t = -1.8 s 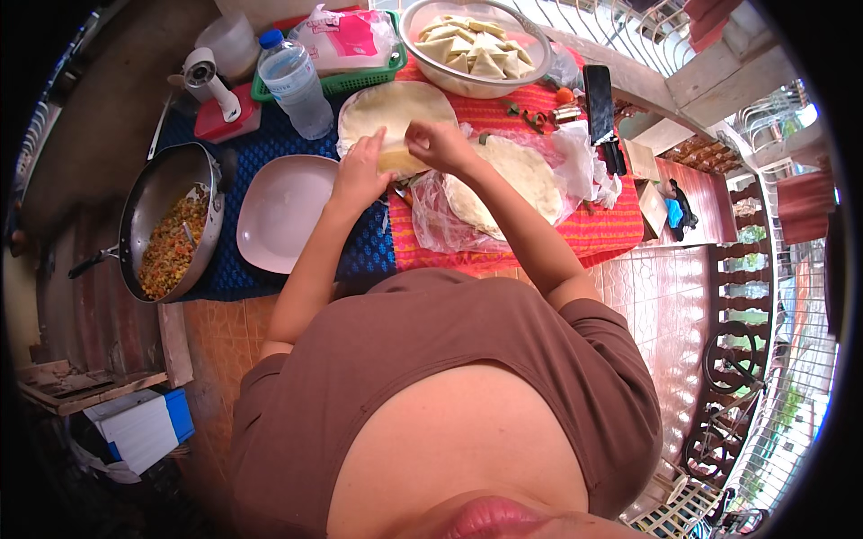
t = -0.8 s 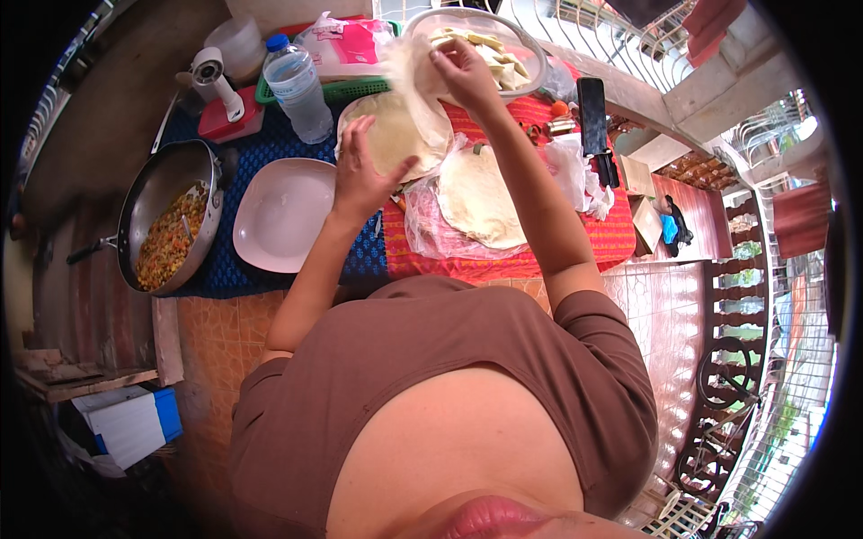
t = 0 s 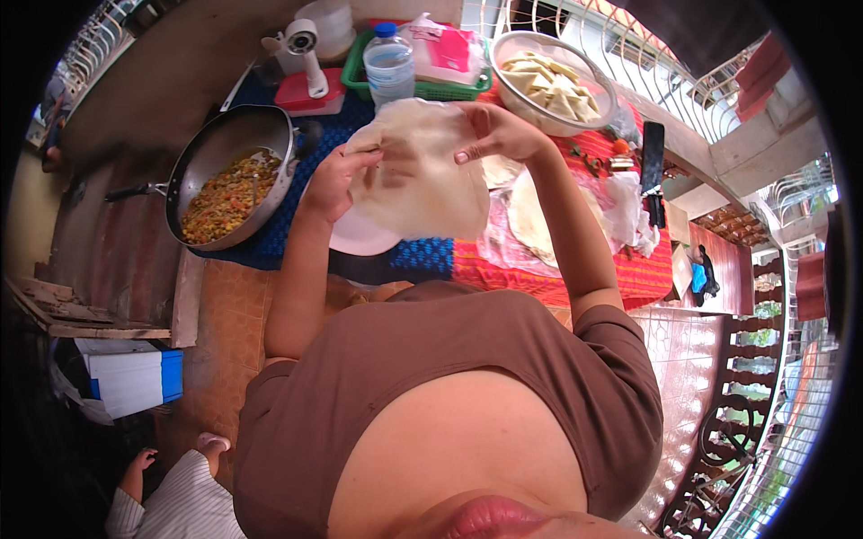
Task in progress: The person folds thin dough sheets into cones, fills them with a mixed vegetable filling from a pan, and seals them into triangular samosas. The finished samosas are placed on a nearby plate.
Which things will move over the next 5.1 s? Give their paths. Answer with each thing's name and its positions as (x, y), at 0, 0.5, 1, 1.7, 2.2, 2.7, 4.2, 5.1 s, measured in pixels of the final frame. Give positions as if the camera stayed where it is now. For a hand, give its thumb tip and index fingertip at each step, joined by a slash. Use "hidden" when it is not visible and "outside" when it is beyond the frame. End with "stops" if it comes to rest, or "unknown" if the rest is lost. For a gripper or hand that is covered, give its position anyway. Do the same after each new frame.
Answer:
thin dough wrapper: (418, 168) (362, 152) (360, 202) (360, 192) (361, 197) (365, 198) stops
left hand: (376, 156)/(388, 142) (335, 150)/(341, 132) (314, 222)/(326, 218) (326, 215)/(326, 215) (328, 212)/(328, 195) (322, 218)/(331, 184) unknown
right hand: (455, 161)/(430, 121) (383, 153)/(371, 135) (397, 241)/(386, 233) (392, 208)/(393, 194) (393, 207)/(390, 196) (412, 217)/(397, 217) (396, 184)/(373, 151) (397, 200)/(361, 171)

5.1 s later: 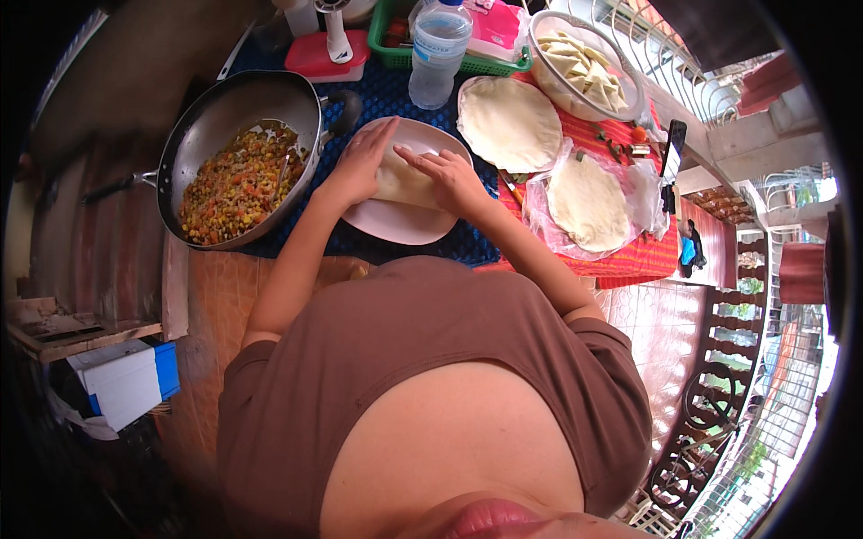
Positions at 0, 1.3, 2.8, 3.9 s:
thin dough wrapper: (401, 179) (403, 182) (403, 177) (477, 181)
left hand: (373, 169)/(398, 122) (377, 182)/(400, 155) (427, 186)/(438, 170) (458, 172)/(478, 160)
right hand: (433, 179)/(399, 148) (429, 190)/(411, 173) (444, 191)/(452, 175) (474, 187)/(464, 176)

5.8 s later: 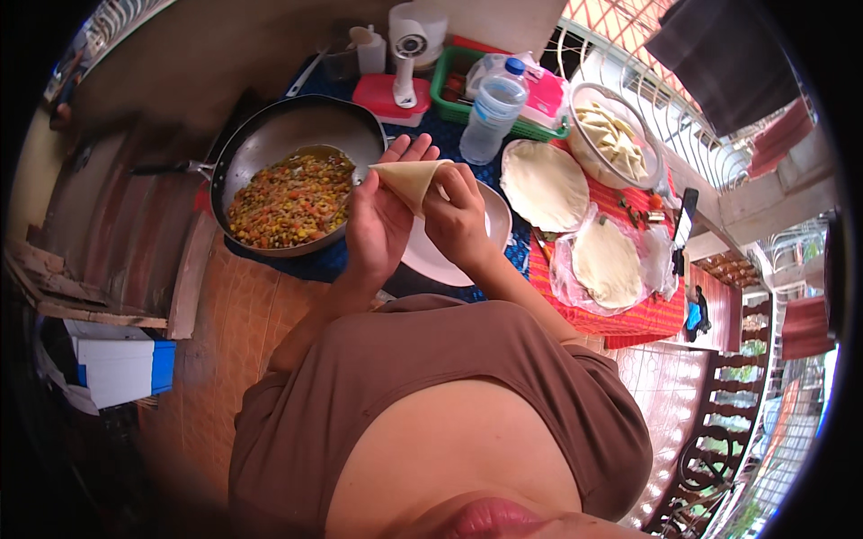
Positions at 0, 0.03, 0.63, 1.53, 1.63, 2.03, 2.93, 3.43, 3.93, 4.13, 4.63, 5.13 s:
thin dough wrapper: (409, 181) (399, 178) (303, 181) (249, 179) (258, 181) (271, 177) (271, 175) (290, 180) (308, 180) (314, 180) (310, 186) (316, 188)
metal spoon: hidden hidden hidden (347, 207) (353, 191) (358, 194) (353, 211) (323, 163) (274, 163) (275, 149) (276, 174) (280, 164)
left hand: (376, 172)/(406, 138) (362, 166)/(396, 135) (250, 145)/(289, 117) (206, 174)/(211, 154) (211, 174)/(220, 152) (227, 166)/(232, 147) (224, 174)/(233, 154) (247, 176)/(257, 157) (274, 172)/(285, 151) (273, 173)/(286, 152) (275, 166)/(284, 157) (274, 165)/(288, 152)
right hand: (424, 204)/(414, 194) (415, 202)/(404, 193) (307, 193)/(311, 168) (373, 186)/(371, 188) (380, 170)/(375, 174) (386, 195)/(371, 196) (363, 203)/(355, 199) (352, 156)/(345, 154) (308, 169)/(284, 156) (314, 165)/(289, 148) (309, 187)/(289, 175) (333, 156)/(298, 154)

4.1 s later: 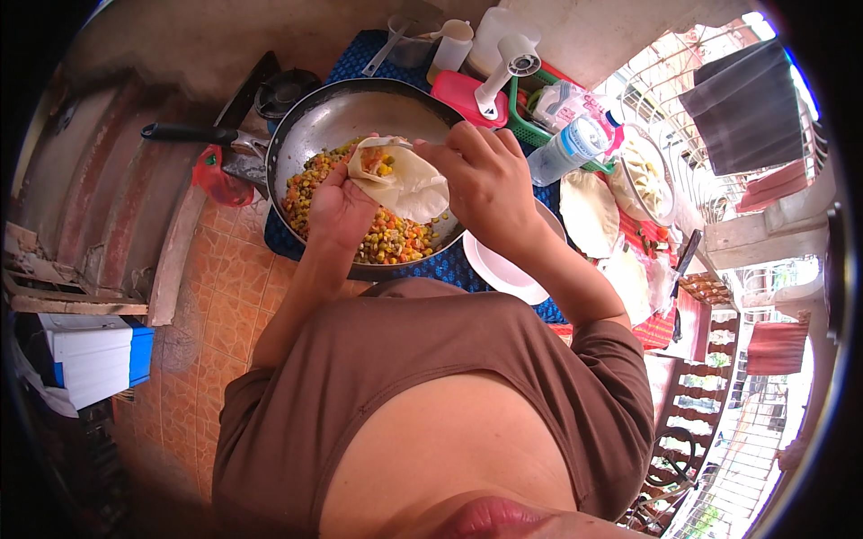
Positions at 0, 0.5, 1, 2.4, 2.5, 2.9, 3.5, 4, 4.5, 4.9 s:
thin dough wrapper: (396, 178) (394, 185) (404, 189) (396, 197) (366, 184) (361, 184) (357, 178) (390, 190) (394, 190) (395, 195)
metal spoon: (402, 146) (390, 174) (411, 166) (405, 164) (426, 144) (427, 183) (445, 182) (395, 156) (405, 160) (409, 166)
left hand: (343, 160)/(367, 139) (352, 154)/(368, 146) (354, 152)/(374, 141) (357, 154)/(381, 143) (326, 151)/(344, 138) (321, 153)/(329, 142) (306, 156)/(333, 139) (339, 161)/(366, 148) (351, 155)/(382, 142) (359, 156)/(384, 148)
right hand: (448, 177)/(426, 151) (431, 198)/(410, 179) (478, 175)/(445, 163) (464, 150)/(444, 148) (478, 148)/(460, 142) (456, 178)/(441, 177) (479, 177)/(467, 173) (448, 156)/(421, 147) (467, 166)/(437, 156) (472, 169)/(443, 163)

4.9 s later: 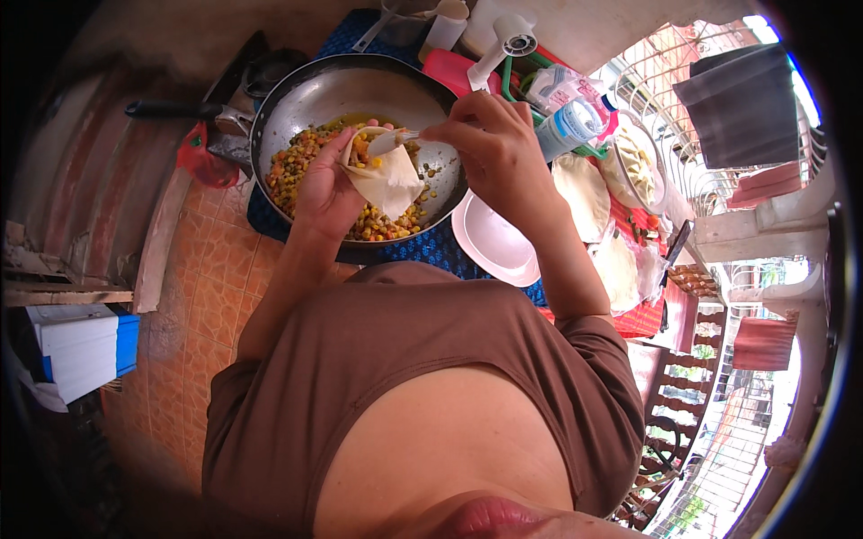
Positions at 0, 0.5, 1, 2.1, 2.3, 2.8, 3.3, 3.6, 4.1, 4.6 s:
thin dough wrapper: (382, 171) (384, 173) (382, 180) (349, 161) (384, 170) (522, 247) (505, 253) (505, 252) (509, 236) (517, 233)
metal spoon: (396, 139) (404, 155) (395, 156) (428, 167) hidden hidden hidden hidden hidden hidden
left hand: (345, 130)/(371, 123) (352, 131)/(371, 123) (371, 147)/(366, 130) (336, 136)/(318, 120) (367, 137)/(358, 117) (541, 226)/(537, 199) (522, 233)/(521, 225) (515, 234)/(517, 223) (514, 228)/(508, 231) (514, 227)/(513, 220)
right hand: (463, 144)/(432, 136) (458, 139)/(441, 138) (446, 138)/(427, 138) (473, 179)/(445, 173) (445, 203)/(428, 200) (567, 219)/(539, 223) (526, 234)/(510, 233) (520, 236)/(504, 227) (523, 229)/(511, 220) (533, 232)/(520, 218)

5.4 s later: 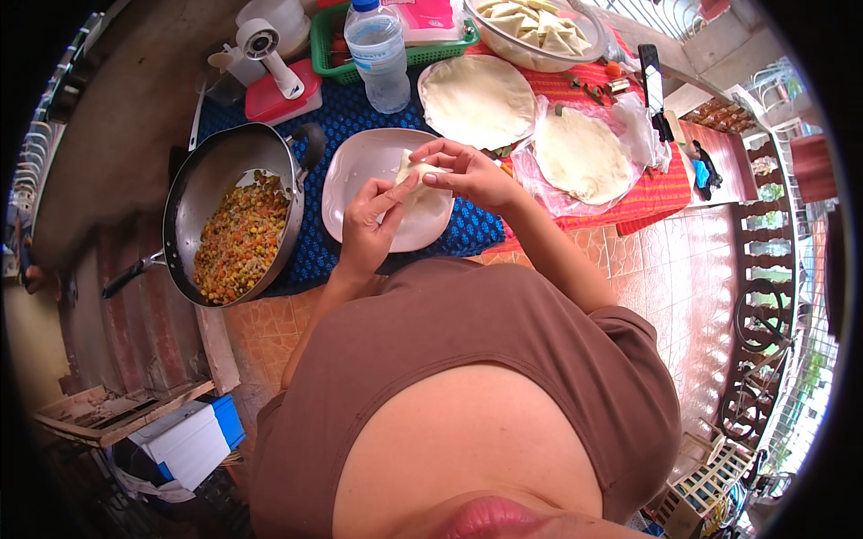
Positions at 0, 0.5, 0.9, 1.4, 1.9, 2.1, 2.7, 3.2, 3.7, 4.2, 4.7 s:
thin dough wrapper: (418, 181) (416, 184) (404, 189) (419, 187) (432, 183) (411, 188) (402, 188) (397, 189) (405, 197) (417, 171) (417, 169)
left hand: (397, 204)/(410, 171) (404, 213)/(405, 173) (412, 196)/(412, 175) (422, 198)/(414, 187) (427, 200)/(425, 189) (413, 190)/(419, 178) (398, 181)/(412, 173) (385, 168)/(391, 165) (379, 158)/(381, 171) (403, 160)/(378, 131) (413, 179)/(407, 163)
right hand: (427, 177)/(412, 159) (430, 185)/(421, 149) (420, 198)/(418, 161) (405, 195)/(410, 178) (402, 196)/(412, 185) (416, 202)/(416, 174) (407, 181)/(402, 162) (408, 180)/(407, 148) (411, 181)/(413, 151) (433, 153)/(414, 142) (424, 170)/(404, 162)

